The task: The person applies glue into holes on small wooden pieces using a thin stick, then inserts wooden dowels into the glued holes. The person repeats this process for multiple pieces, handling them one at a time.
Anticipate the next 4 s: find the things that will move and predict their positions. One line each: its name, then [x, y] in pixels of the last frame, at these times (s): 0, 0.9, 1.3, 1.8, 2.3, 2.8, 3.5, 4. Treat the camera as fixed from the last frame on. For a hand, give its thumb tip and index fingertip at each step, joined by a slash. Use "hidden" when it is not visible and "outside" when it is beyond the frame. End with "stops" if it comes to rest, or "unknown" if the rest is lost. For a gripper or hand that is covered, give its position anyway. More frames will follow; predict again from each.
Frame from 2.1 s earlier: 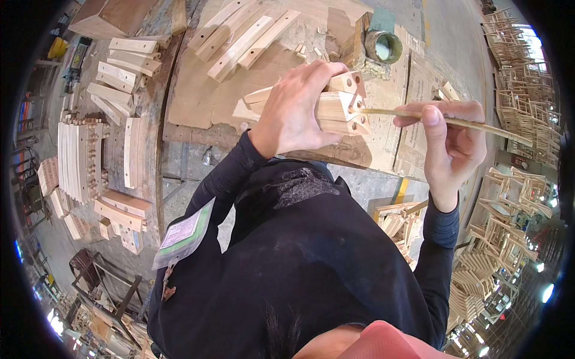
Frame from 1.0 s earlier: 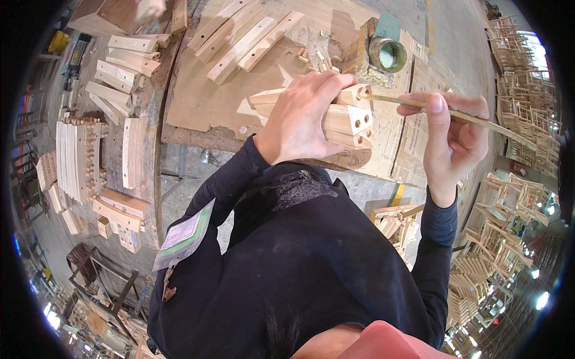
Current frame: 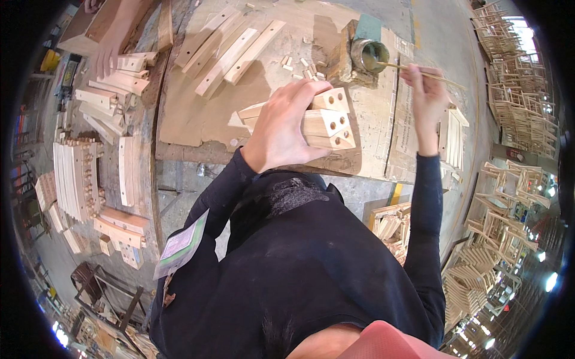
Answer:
thin glue stick: [420, 73] [404, 77] [421, 74] [426, 110] [427, 113] [454, 102] [354, 111] [347, 105]
bundle of three drilled wooden pieces: [307, 120] [299, 114] [299, 120] [301, 125] [301, 129] [276, 103] [319, 122] [320, 114]
left hand: [329, 142]/[331, 86] [319, 136]/[317, 81] [322, 141]/[321, 87] [323, 145]/[327, 90] [322, 148]/[328, 93] [307, 114]/[278, 65] [301, 106]/[322, 110] [346, 141]/[311, 77]
right hand: [413, 67]/[414, 68] [408, 75]/[403, 74] [429, 73]/[421, 70] [406, 104]/[415, 99] [410, 105]/[417, 103] [463, 103]/[453, 93] [362, 112]/[344, 93] [359, 106]/[340, 87]

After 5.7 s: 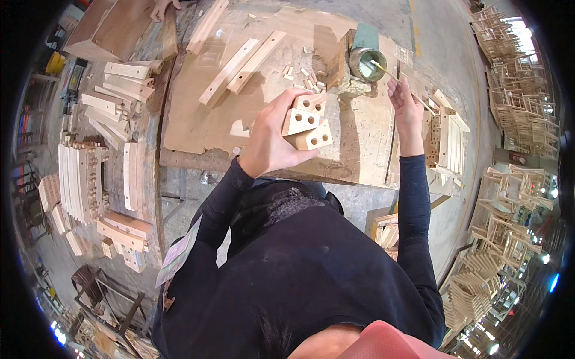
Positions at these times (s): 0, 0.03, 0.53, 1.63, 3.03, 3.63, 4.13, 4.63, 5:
thin glue stick: [402, 85] [406, 85] [421, 139] [414, 137] [417, 132] [411, 113] [416, 115] [425, 77] [408, 88]
left hand: [318, 144]/[312, 96] [318, 145]/[313, 97] [318, 143]/[315, 94] [318, 139]/[316, 93] [323, 138]/[321, 90] [327, 139]/[324, 92] [328, 139]/[325, 92] [321, 144]/[319, 98] [318, 146]/[312, 101]
right hand: [407, 82]/[401, 81] [408, 82]/[403, 80] [406, 137]/[414, 130] [390, 133]/[397, 128] [386, 127]/[393, 122] [371, 110]/[379, 107] [381, 108]/[386, 108] [411, 72]/[414, 73] [386, 79]/[392, 84]

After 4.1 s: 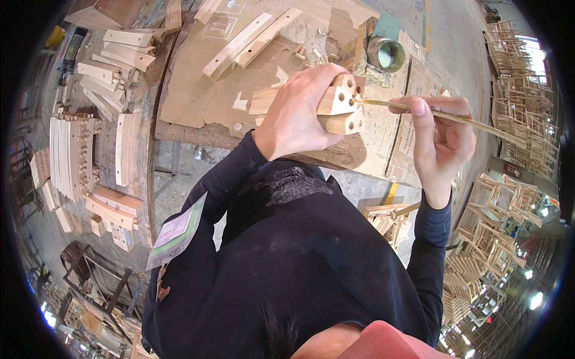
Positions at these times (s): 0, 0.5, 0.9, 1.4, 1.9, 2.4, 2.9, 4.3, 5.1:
thin glue stick: [442, 115] [445, 78] [423, 85] [417, 79] [417, 77] [435, 114] [427, 110] [434, 104] [435, 107]
left hand: [343, 124]/[348, 75] [334, 129]/[340, 80] [331, 130]/[331, 83] [328, 127]/[329, 81] [328, 124]/[331, 77] [334, 126]/[339, 78] [335, 125]/[340, 78] stops
right hand: [409, 101]/[413, 102] [432, 70]/[435, 71] [403, 72]/[408, 78] [419, 78]/[417, 76] [426, 80]/[419, 78] [421, 105]/[430, 104] [393, 101]/[405, 99] [404, 92]/[408, 92] [407, 95]/[411, 98]

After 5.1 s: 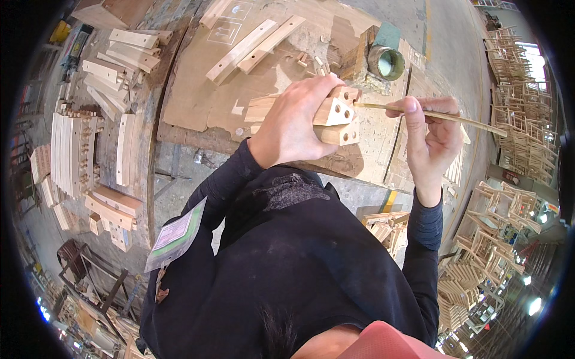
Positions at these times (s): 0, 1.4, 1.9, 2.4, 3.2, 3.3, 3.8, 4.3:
thin glue stick: [433, 114] [439, 110] [476, 140] [468, 164] [452, 158] [452, 155] [451, 156] [440, 117]
bundle of three drilled wooden pieces: [313, 116] [316, 114] [268, 93] [259, 76] [246, 41] stops
left hand: [338, 135]/[345, 87] [340, 133]/[349, 86] [233, 59]/[241, 49] [203, 73]/[230, 64] [252, 44]/[259, 47] [267, 52]/[269, 52] [272, 41]/[244, 21] [273, 55]/[250, 28]
right hand: [406, 103]/[410, 105] [415, 101]/[419, 102] [482, 142]/[477, 136] [474, 170]/[467, 162] [461, 161]/[454, 156] [460, 159]/[452, 155] [457, 160]/[452, 153] [444, 112]/[436, 107]

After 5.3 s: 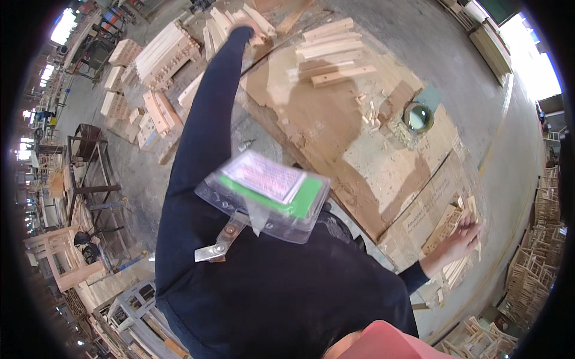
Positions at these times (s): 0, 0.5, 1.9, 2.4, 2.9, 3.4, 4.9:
thin glue stick: [476, 229] [460, 210] [454, 222] [457, 239] [464, 189] [449, 143] [261, 28]
large bunch of wooden slats: [235, 27] [235, 27] [235, 27] [235, 27] [235, 27] [235, 27] [239, 41]
left hand: [270, 45]/[261, 46] [312, 172]/[310, 162] [325, 168]/[323, 178] [255, 10]/[248, 9] [221, 29]/[220, 35] [235, 28]/[225, 33] [222, 35]/[227, 37]
right hand: [478, 226]/[475, 218] [462, 207]/[458, 199] [459, 220]/[454, 214] [462, 238]/[458, 231] [469, 191]/[464, 185] [452, 134]/[448, 130] [244, 28]/[261, 22]

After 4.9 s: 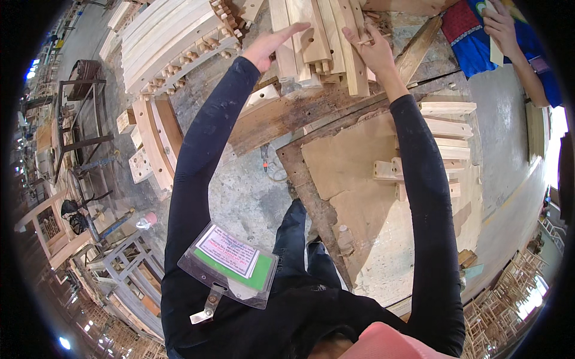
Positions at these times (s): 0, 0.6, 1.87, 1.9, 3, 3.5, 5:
thin glue stick: [367, 41] hidden [427, 245] [426, 252] [410, 322] [412, 326] [432, 328]
large bunch of wooden slats: [319, 38] [350, 69] [430, 158] stops
single drilled wooden slat: hidden hidden [350, 60] [351, 59] [474, 162] [316, 24] [422, 192]
left hand: [299, 27]/[304, 29] [331, 61]/[339, 67] [331, 55]/[345, 41] [329, 56]/[343, 39] [439, 143]/[439, 125] [308, 11]/outside [366, 239]/[381, 230]
right hand: [343, 32]/[365, 25] [394, 74]/[379, 66] [425, 234]/[443, 228] [425, 238]/[444, 230] [412, 311]/[422, 308] [415, 316]/[425, 315] [431, 325]/[438, 325]

